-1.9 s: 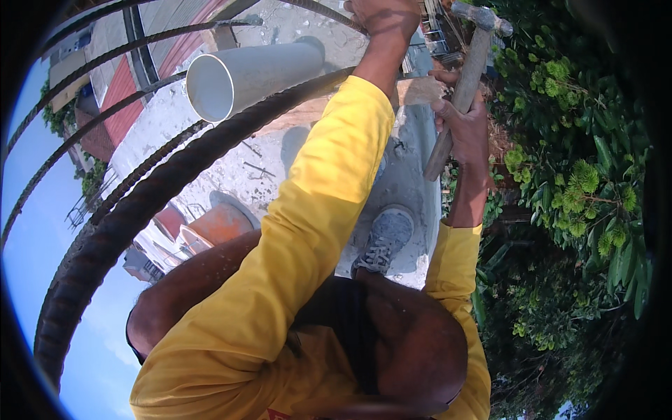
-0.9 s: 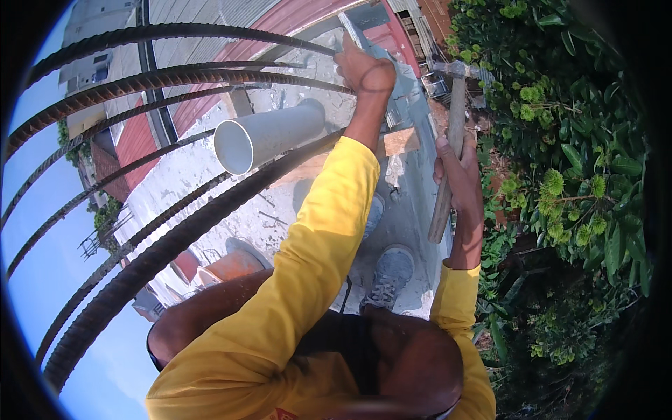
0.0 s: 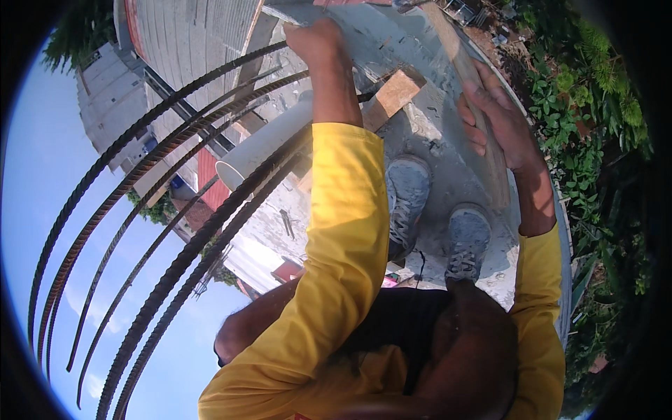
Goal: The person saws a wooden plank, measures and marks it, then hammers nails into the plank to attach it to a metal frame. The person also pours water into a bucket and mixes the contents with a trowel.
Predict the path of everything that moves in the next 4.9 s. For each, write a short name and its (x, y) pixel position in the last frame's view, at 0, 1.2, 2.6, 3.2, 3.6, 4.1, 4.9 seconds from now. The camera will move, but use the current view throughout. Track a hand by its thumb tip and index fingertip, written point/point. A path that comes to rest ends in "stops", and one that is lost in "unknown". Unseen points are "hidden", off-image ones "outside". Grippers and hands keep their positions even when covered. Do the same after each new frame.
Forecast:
hammer with wooden handle: (464, 73) (446, 106) (397, 21) (398, 25) (396, 23) (433, 27) (428, 25)
right hand: (468, 84)/(457, 69) (465, 158)/(472, 104) (394, 15)/outside (398, 15)/outside (392, 22)/(385, 2) (403, 13)/outside (403, 15)/outside

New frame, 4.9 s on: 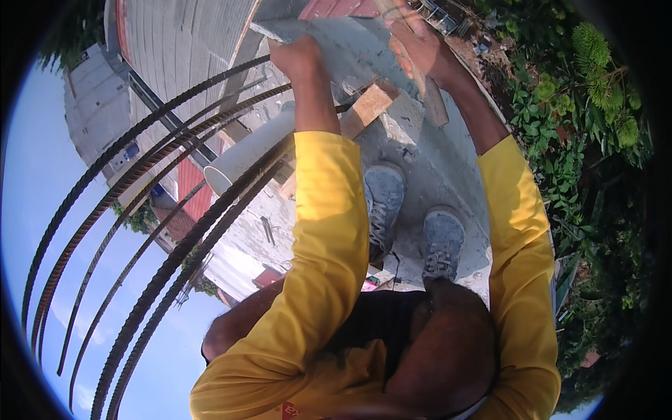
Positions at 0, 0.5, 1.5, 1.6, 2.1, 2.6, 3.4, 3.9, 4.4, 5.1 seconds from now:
hammer with wooden handle: (404, 40) (376, 40) (396, 40) (377, 40) (406, 39) (392, 48) (426, 89) (448, 79) (423, 100) (425, 88)
right hand: (381, 31)/(380, 7) (372, 43)/(369, 17) (382, 33)/(376, 6) (379, 40)/(374, 12) (384, 30)/(382, 5) (391, 54)/(387, 26) (430, 100)/(427, 65) (437, 86)/(441, 54) (426, 110)/(426, 77) (425, 98)/(426, 63)

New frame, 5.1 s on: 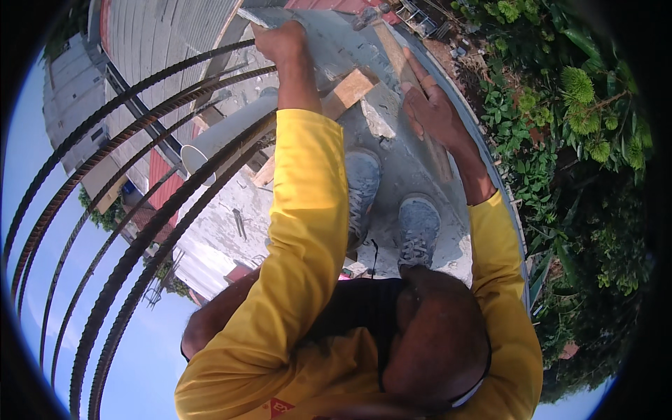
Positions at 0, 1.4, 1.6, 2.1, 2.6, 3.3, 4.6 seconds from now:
hammer with wooden handle: (405, 78) (440, 163) (414, 148) (409, 150) (407, 149) (439, 166) (291, 203)
left hand: (286, 22)/(274, 10) (435, 187)/(440, 163) (380, 163)/(378, 145) (361, 158)/(361, 142) (323, 214)/(331, 194) (331, 300)/(337, 281) (288, 190)/(298, 187)
right hand: (405, 86)/(407, 55) (439, 192)/(447, 156) (416, 175)/(427, 139) (409, 173)/(419, 136) (408, 172)/(416, 131) (452, 201)/(450, 154) (326, 224)/(311, 191)

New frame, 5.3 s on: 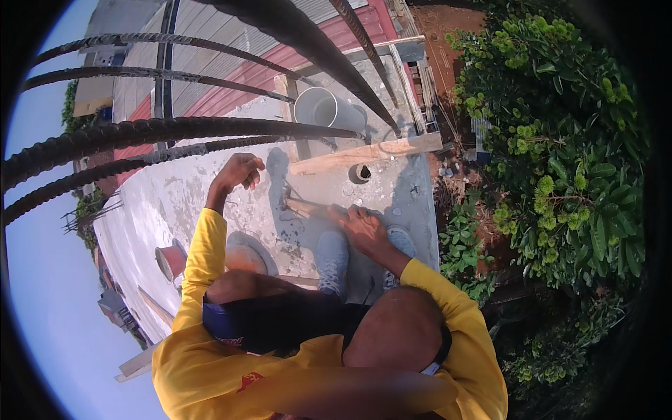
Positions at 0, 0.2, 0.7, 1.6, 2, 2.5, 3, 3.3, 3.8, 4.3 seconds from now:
hammer with wooden handle: (315, 210) (312, 209) (315, 209) (310, 197) (299, 193) (299, 194) (280, 187) (270, 204) (275, 232) (273, 231)
short wood scrap: hidden hidden hidden (273, 284) (286, 281) (298, 281) (259, 266) (273, 301) (301, 332) (300, 336)
left hand: (260, 163)/(262, 170) (263, 88)/(263, 81) (285, 72)/(285, 71) (332, 281)/(340, 279) (316, 266)/(307, 267) (305, 275)/(274, 288) (283, 275)/(263, 261) (298, 306)/(286, 287) (296, 323)/(284, 334) (291, 312)/(271, 324)
right hand: (346, 227)/(333, 210) (343, 226)/(333, 210) (347, 226)/(335, 210) (339, 210)/(329, 189) (328, 204)/(318, 185) (324, 205)/(315, 185) (303, 202)/(295, 179) (296, 225)/(286, 201) (300, 251)/(288, 230) (296, 248)/(286, 226)

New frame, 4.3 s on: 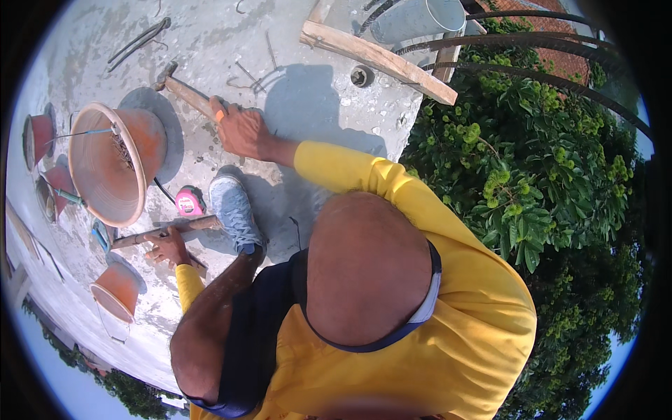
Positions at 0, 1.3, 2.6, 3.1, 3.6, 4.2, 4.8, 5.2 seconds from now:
hammer with wooden handle: (197, 100) (192, 91) (198, 94) (198, 94) (197, 84) (197, 59) (196, 53) (196, 53)
large orange bucket of nails: (116, 161) (118, 157) (63, 103) stops
pink mortar bucket with trowel: (55, 192) (55, 192) (59, 193) (68, 205) (108, 159) (90, 166) (125, 142) (125, 142)
left hand: (168, 222)/(142, 238) (123, 195)/(121, 191) (65, 204)/(67, 200) (75, 240)/(74, 233) (93, 191)/(99, 183) (140, 169)/(160, 158) (125, 307)/(131, 299) (133, 303)/(132, 295)
right hand: (222, 131)/(220, 98) (224, 124)/(213, 93) (319, 173)/(315, 147) (289, 158)/(284, 129) (226, 115)/(211, 100) (233, 84)/(226, 58) (271, 63)/(264, 44) (257, 71)/(257, 56)

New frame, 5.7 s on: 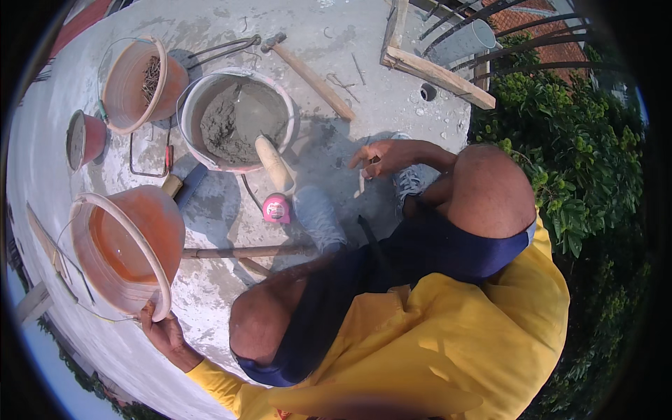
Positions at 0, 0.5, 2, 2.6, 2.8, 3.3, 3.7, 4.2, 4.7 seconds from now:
orange water bucket: (128, 250) (269, 39) (375, 77) (386, 100) (386, 102) (394, 105) (366, 85) (333, 55) (336, 59)
left hand: (147, 305)/(145, 295) (186, 105)/(194, 94) (328, 94)/(332, 94) (344, 121)/(344, 122) (345, 126)/(346, 122) (349, 129)/(347, 124) (323, 113)/(323, 109) (292, 81)/(294, 81) (292, 85)/(295, 83)
right hand: (367, 175)/(356, 165) (483, 90)/(465, 76) (372, 72)/(362, 74) (491, 67)/(482, 60) (468, 98)/(461, 85) (400, 93)/(397, 97) (379, 76)/(368, 82) (420, 0)/outside (355, 53)/(347, 47)

